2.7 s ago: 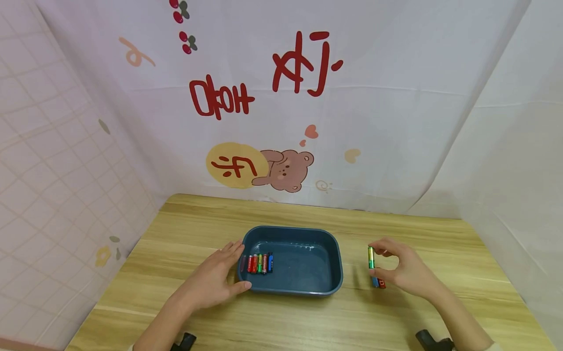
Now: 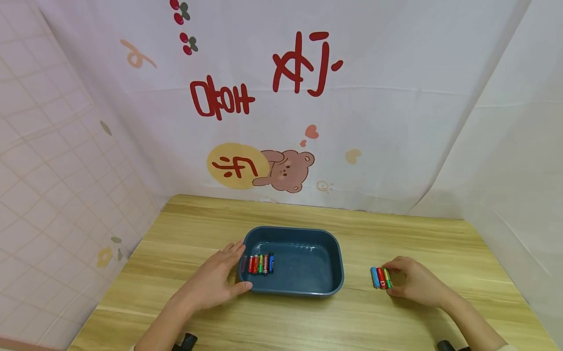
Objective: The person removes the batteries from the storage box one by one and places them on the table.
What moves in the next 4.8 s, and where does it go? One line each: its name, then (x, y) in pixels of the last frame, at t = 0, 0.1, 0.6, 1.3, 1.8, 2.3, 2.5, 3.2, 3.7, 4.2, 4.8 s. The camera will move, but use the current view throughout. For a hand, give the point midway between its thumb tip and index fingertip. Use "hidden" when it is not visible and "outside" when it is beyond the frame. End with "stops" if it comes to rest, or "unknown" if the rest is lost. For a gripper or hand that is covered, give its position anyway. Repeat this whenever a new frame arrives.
right hand: (385, 283) (385, 283) (385, 283) (389, 273) (384, 269) (371, 266) (365, 263) (339, 258) (314, 261) (293, 261) (275, 265)

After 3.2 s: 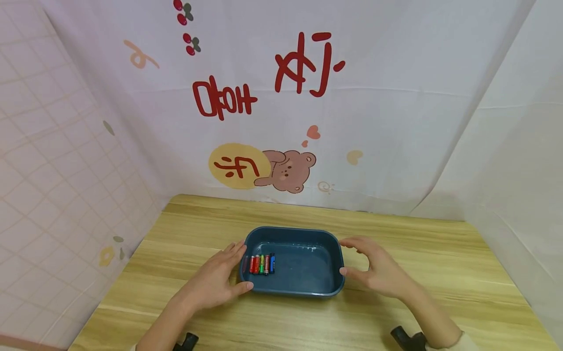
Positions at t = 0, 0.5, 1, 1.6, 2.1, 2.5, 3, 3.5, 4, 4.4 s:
right hand: (340, 258) (316, 262) (295, 261) (276, 265) (272, 267) stops

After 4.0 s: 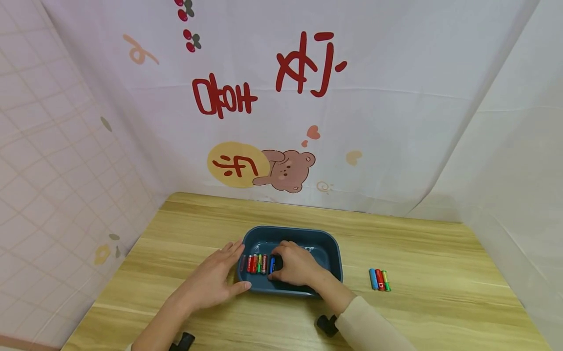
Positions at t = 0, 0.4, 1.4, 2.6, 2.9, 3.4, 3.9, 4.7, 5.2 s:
dark blue and black battery: (272, 264) (274, 264) (291, 255) (318, 249) (329, 249) (347, 250) (365, 254) (391, 266) (397, 275)
right hand: (270, 269) (271, 268) (289, 259) (315, 253) (324, 251) (344, 253) (363, 257) (389, 267) (395, 278)

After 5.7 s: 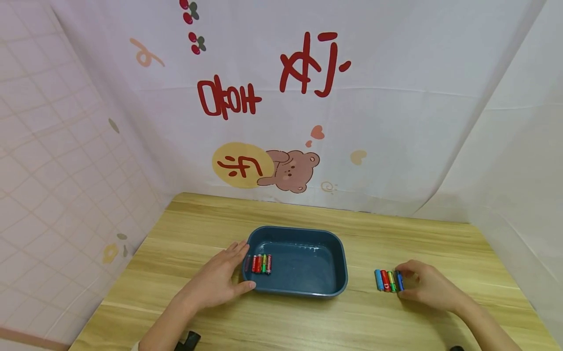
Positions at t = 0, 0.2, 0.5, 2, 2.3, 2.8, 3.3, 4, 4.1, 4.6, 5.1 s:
right hand: (398, 286) (397, 287) (397, 287) (397, 284) (399, 280) (397, 277) (385, 274) (355, 265) (351, 265) (327, 266) (304, 263)

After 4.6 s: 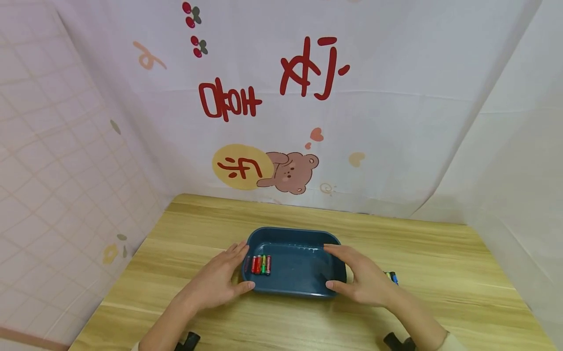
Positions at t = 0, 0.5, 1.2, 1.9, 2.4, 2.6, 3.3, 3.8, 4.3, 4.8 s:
maroon and silver battery: (268, 264) (268, 264) (268, 264) (268, 264) (268, 264) (270, 264) (270, 265) (272, 266) (275, 264) (281, 259)
right hand: (326, 267) (303, 264) (279, 262) (270, 262) (268, 267) (268, 268) (269, 270) (270, 273) (273, 271) (278, 265)

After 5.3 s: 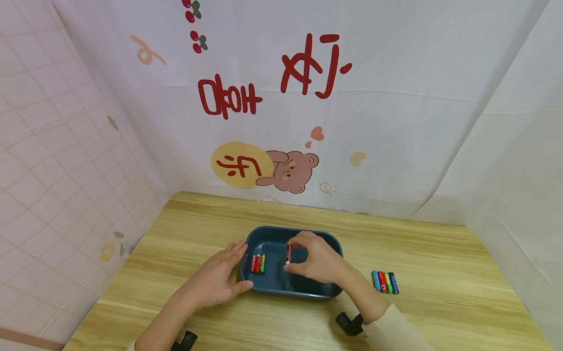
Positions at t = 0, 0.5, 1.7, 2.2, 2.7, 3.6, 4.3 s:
maroon and silver battery: (289, 254) (301, 252) (335, 254) (353, 255) (368, 258) (398, 269) (402, 282)
right hand: (286, 259) (298, 257) (332, 260) (351, 260) (367, 262) (398, 274) (400, 287)

